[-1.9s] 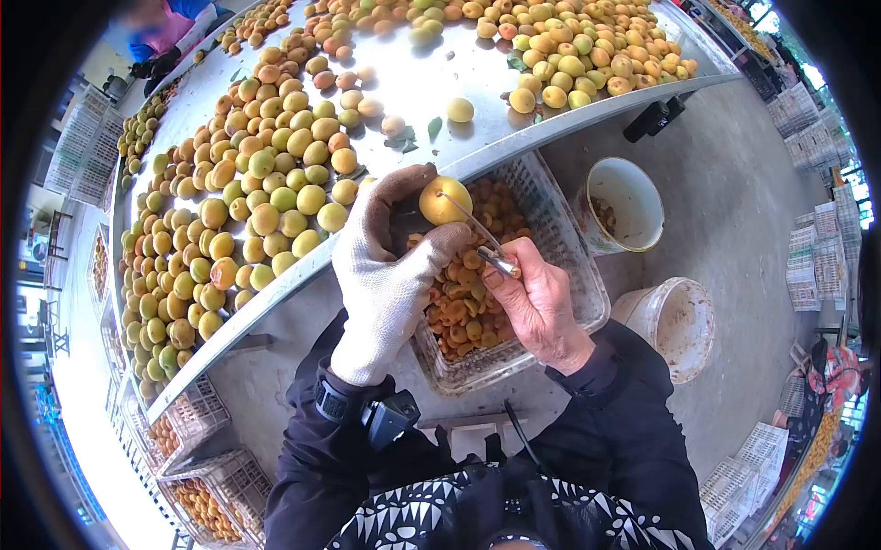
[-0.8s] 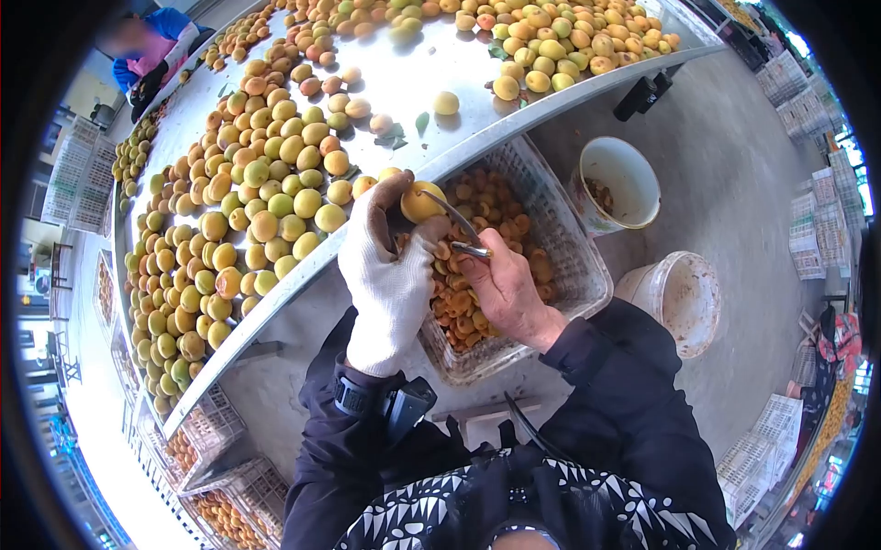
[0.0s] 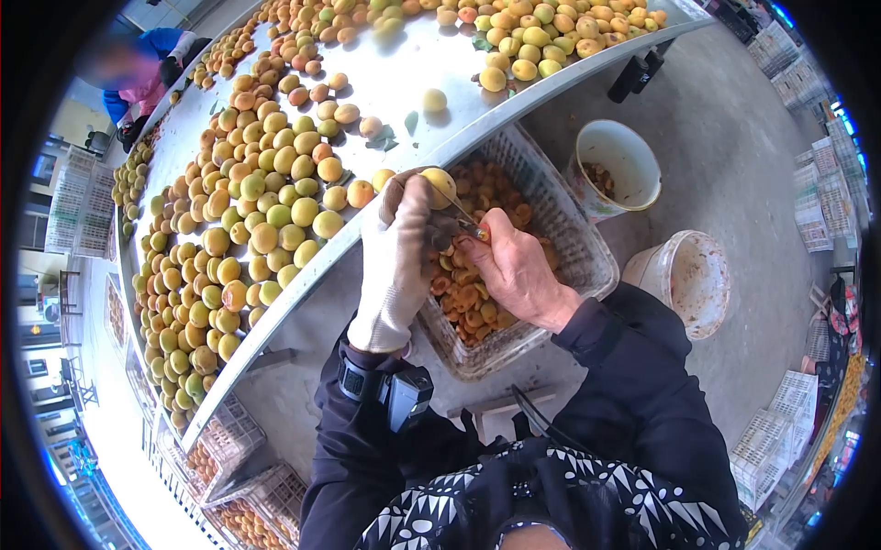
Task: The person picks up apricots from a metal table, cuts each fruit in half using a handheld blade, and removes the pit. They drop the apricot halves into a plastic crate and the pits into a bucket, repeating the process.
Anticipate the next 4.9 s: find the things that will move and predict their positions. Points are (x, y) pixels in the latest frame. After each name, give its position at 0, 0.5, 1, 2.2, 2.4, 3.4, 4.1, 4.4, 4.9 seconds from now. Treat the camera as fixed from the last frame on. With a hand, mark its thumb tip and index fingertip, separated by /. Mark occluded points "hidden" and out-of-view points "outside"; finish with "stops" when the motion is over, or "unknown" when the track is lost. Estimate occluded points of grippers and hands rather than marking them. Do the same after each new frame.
curved knife with red handle: (474, 227) (487, 219) (488, 223) (502, 223) (519, 218) (658, 160) (693, 198) (678, 195) (629, 175)
yellow apricot: (435, 188) (451, 191) (446, 192) (467, 191) (469, 173) hidden hidden hidden (580, 195)
left hand: (426, 181)/(432, 177) (438, 179)/(449, 182) (438, 177)/(441, 176) (434, 170)/(474, 181) (451, 166)/(465, 170) (497, 239)/(493, 232) (535, 242)/(536, 234) (554, 230)/(550, 214) (591, 227)/(557, 174)
right hand: (461, 244)/(485, 237) (477, 234)/(503, 224) (480, 239)/(506, 227) (497, 234)/(521, 228) (499, 228)/(524, 232) (631, 148)/(631, 175) (672, 192)/(680, 211) (653, 195)/(656, 206) (611, 182)/(596, 186)

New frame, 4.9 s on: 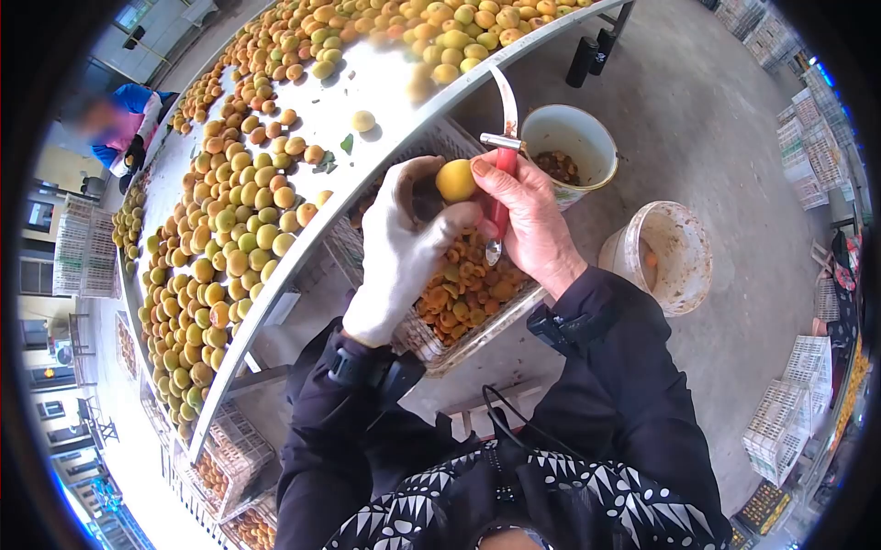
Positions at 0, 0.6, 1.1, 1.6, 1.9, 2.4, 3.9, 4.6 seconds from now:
curved knife with red handle: (505, 148) (429, 170) (399, 203) (424, 178) (424, 170) (398, 199) (418, 197) (417, 190)
yellow apricot: (457, 180) (391, 205) (364, 218) (375, 221) (385, 221) (377, 235) (385, 235) (350, 216)
left hand: (469, 207)/(438, 166) (408, 227)/(385, 181) (351, 220)/(368, 199) (384, 241)/(367, 193) (403, 257)/(378, 189) (405, 264)/(370, 217) (410, 259)/(380, 210) (369, 233)/(344, 197)
right hand: (483, 160)/(475, 168) (413, 179)/(411, 197) (372, 240)/(373, 199) (394, 207)/(391, 202) (398, 193)/(396, 206) (375, 230)/(379, 228) (387, 224)/(388, 228) (404, 211)/(409, 211)

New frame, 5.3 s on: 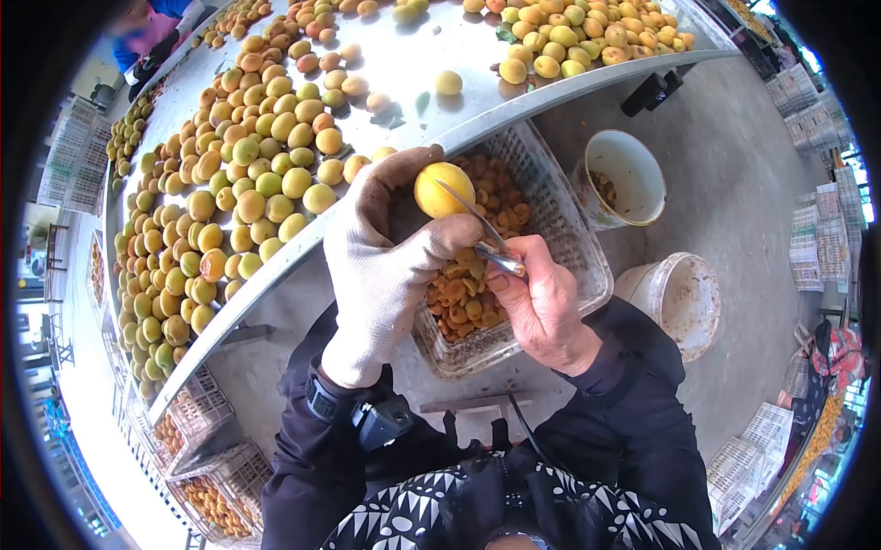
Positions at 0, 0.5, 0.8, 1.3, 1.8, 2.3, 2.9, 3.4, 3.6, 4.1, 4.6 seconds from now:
curved knife with red handle: (500, 254) (502, 255) (503, 254) (523, 257) (508, 255) (492, 259) (496, 251) (560, 233) (544, 199) (555, 208) (602, 185)
yellow apricot: (443, 191) (439, 196) (440, 200) (439, 194) (434, 198) (447, 201) (454, 196) (434, 189) (494, 233) (502, 241) (466, 208)
left hand: (479, 225)/(427, 157) (472, 229)/(415, 160) (462, 234)/(421, 161) (471, 225)/(416, 159) (463, 230)/(413, 163) (480, 225)/(426, 166) (451, 183)/(462, 177) (438, 188)/(447, 163) (521, 262)/(492, 194) (530, 273)/(506, 219) (421, 170)/(492, 174)
right hand: (484, 276)/(499, 256) (487, 274)/(503, 260) (488, 275)/(507, 259) (501, 275)/(519, 259) (493, 275)/(513, 261) (482, 284)/(496, 267) (486, 274)/(509, 259) (526, 237)/(541, 238) (525, 222)/(512, 220) (522, 232)/(510, 230) (584, 202)/(546, 192)

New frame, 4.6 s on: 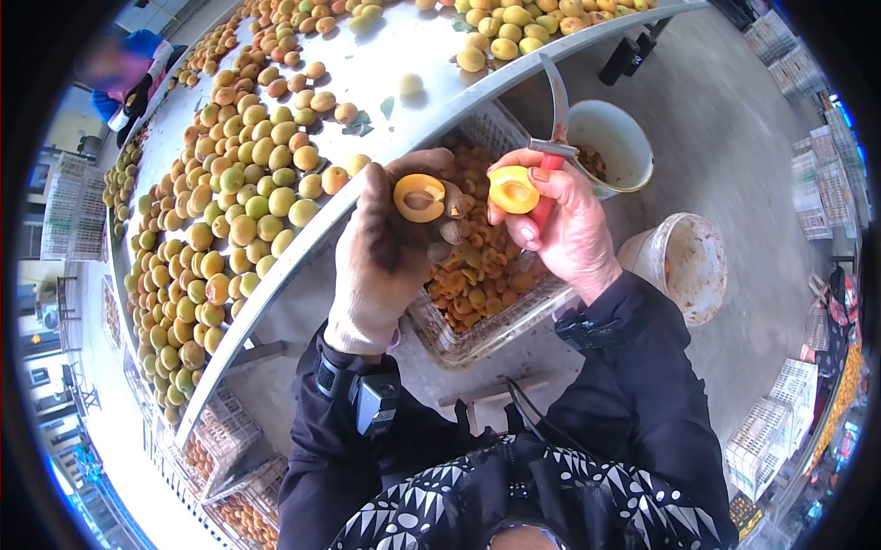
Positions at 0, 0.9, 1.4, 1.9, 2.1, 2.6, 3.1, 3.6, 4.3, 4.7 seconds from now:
curved knife with red handle: (553, 151) (621, 118) (580, 139) (564, 132) (564, 134) (577, 138) (456, 222) (497, 237) (594, 119) (541, 129)
yellow apricot: (420, 198) (467, 201) (468, 209) (471, 210) (471, 210) (474, 210) hidden hidden hidden hidden
left hand: (369, 172)/(440, 162) (430, 161)/(484, 173) (446, 174)/(474, 185) (442, 174)/(463, 185) (437, 172)/(459, 180) (460, 173)/(475, 178) (465, 197)/(474, 193) (473, 191)/(483, 197) (506, 181)/(500, 171) (319, 159)/(310, 141)
right hand: (537, 172)/(499, 168) (559, 95)/(532, 106) (507, 119)/(501, 128) (516, 109)/(503, 134) (520, 112)/(508, 133) (548, 107)/(537, 126) (458, 227)/(464, 199) (487, 215)/(503, 206) (578, 125)/(580, 126) (517, 139)/(521, 140)

